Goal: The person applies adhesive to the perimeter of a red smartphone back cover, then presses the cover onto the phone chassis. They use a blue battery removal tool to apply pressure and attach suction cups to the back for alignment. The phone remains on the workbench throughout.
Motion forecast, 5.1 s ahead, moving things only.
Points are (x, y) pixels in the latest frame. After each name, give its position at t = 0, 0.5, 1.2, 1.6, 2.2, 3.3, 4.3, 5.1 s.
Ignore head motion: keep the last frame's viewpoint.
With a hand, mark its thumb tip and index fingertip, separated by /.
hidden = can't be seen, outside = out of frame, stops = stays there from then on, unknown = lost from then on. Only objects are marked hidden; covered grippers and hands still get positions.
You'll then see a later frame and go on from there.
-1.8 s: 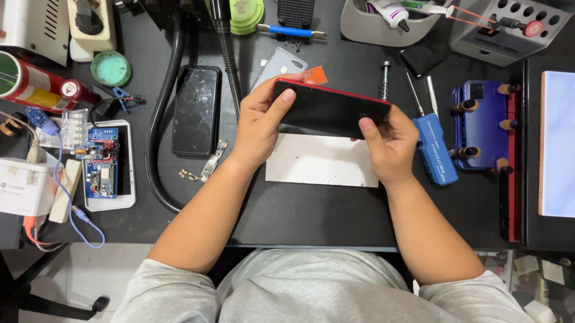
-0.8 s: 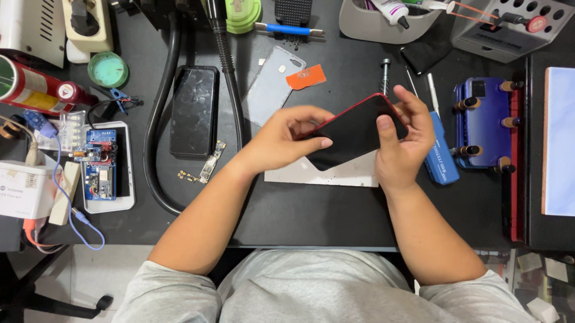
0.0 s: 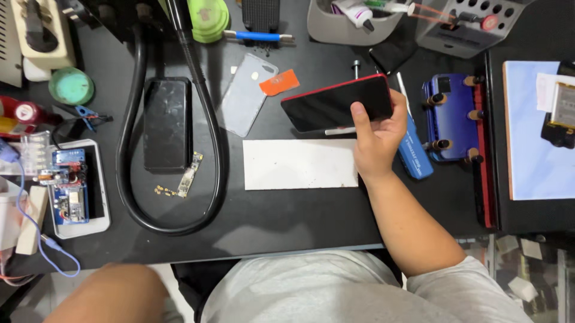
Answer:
red smartphone with exposed back: (338, 104) (337, 103) (330, 106) (283, 123) (232, 87) (305, 162) stops
white and purple glue tube: (353, 12) (353, 12) (353, 12) (353, 12) (353, 12) (353, 12) (350, 9) (301, 130)
small black glue tube cap: (368, 26) (368, 26) (368, 26) (368, 26) (368, 26) (368, 26) hidden (282, 91)
right hand: (356, 107)/(376, 93) (354, 108)/(377, 92) (336, 131)/(356, 128) (294, 161)/(294, 155) (334, 114)/(347, 95) (313, 180)/(306, 136) (348, 7)/outside (310, 154)/(310, 127)

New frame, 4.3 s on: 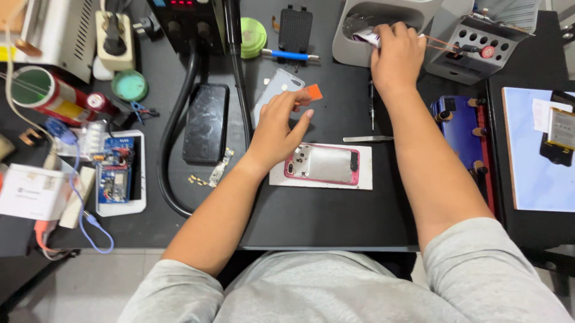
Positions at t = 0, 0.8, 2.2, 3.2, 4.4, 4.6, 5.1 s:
white and purple glue tube: (368, 37) (322, 134) (340, 135) (356, 128) (315, 145) stops
left hand: (311, 114)/(309, 97) (318, 121)/(316, 103) (320, 130)/(311, 132) (276, 80)/(272, 115) (261, 76)/(271, 106) stops
right hand: (366, 37)/(371, 14) (327, 159)/(329, 134) (337, 136)/(335, 139) (353, 134)/(353, 120) (317, 148)/(312, 142) stops

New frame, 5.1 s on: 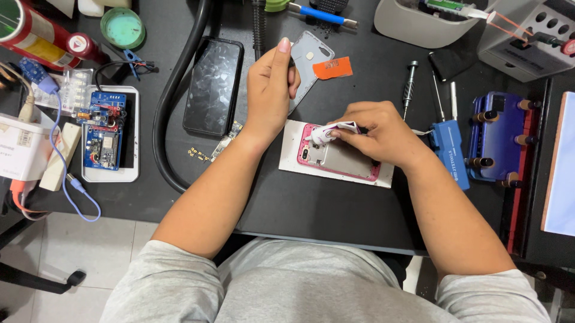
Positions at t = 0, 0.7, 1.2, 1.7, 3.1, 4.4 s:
white and purple glue tube: (332, 132) (334, 128) (336, 120) (342, 120) (357, 125) (372, 131)
left hand: (285, 37)/(293, 75) (286, 38)/(293, 77) (285, 37)/(294, 75) (284, 38)/(293, 74) (279, 39)/(284, 78) (273, 39)/(279, 78)
right hand: (334, 134)/(329, 128) (335, 129)/(333, 124) (338, 121)/(338, 117) (343, 121)/(344, 117) (359, 127)/(358, 123) (374, 132)/(374, 128)

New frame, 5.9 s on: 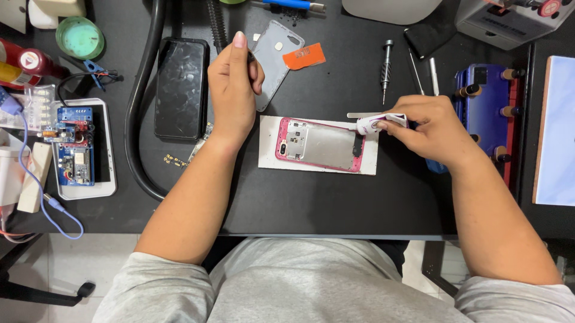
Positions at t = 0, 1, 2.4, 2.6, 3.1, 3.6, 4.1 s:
white and purple glue tube: (379, 123) (391, 130) (395, 134) (395, 135) (394, 135) (395, 139) (395, 143)
left hand: (237, 33)/(251, 72) (337, 173)/(333, 161) (338, 162)/(335, 148) (337, 160)/(336, 146) (337, 156)/(335, 141) (338, 154)/(333, 142) (337, 153)/(330, 142)
right hand: (381, 125)/(384, 122) (395, 133)/(397, 128) (398, 137)/(401, 133) (397, 139)/(400, 133) (397, 139)/(402, 134) (397, 141)/(402, 137) (397, 145)/(400, 141)

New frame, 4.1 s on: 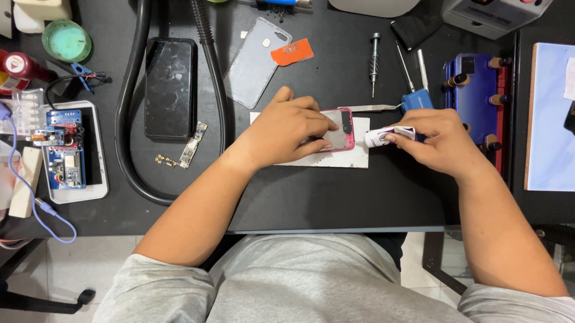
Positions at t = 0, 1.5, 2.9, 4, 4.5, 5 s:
white and purple glue tube: (388, 136) (307, 169) (326, 168) (344, 166) (355, 165) (365, 165)
left hand: (330, 148)/(323, 138) (301, 115)/(276, 79) (299, 117)/(276, 78) (295, 116)/(273, 80) stops
right hand: (390, 139)/(392, 134) (309, 173)/(308, 159) (329, 172)/(328, 159) (347, 170)/(348, 159) (358, 169)/(359, 157) (369, 168)/(371, 157)

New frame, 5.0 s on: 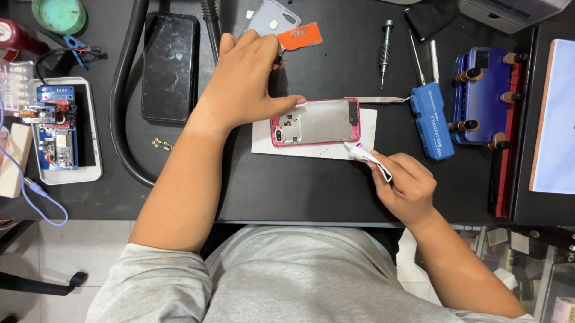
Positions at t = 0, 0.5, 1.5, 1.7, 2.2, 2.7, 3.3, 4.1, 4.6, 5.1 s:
white and purple glue tube: (367, 159) (377, 158) (313, 105) (307, 112) (306, 125) (307, 130) (309, 139) (266, 74) (256, 70) (252, 57)
small black glue tube cap: (279, 59) (278, 58) (213, 13) (216, 13) (220, 14) (220, 15) (221, 14) hidden hidden hidden
left hand: (297, 104)/(275, 65) (296, 104)/(274, 64) (251, 4)/(227, 9) (256, 7)/(232, 10) (256, 8)/(234, 12) (256, 8)/(236, 10) (256, 7)/(237, 10) (270, 56)/(276, 56) (267, 59)/(265, 59) (273, 72)/(263, 56)
right hand: (371, 162)/(374, 150) (380, 161)/(385, 151) (315, 108)/(314, 98) (309, 113)/(307, 103) (308, 129)/(306, 118) (310, 136)/(306, 124) (310, 146)/(306, 134) (290, 178)/(297, 153) unknown

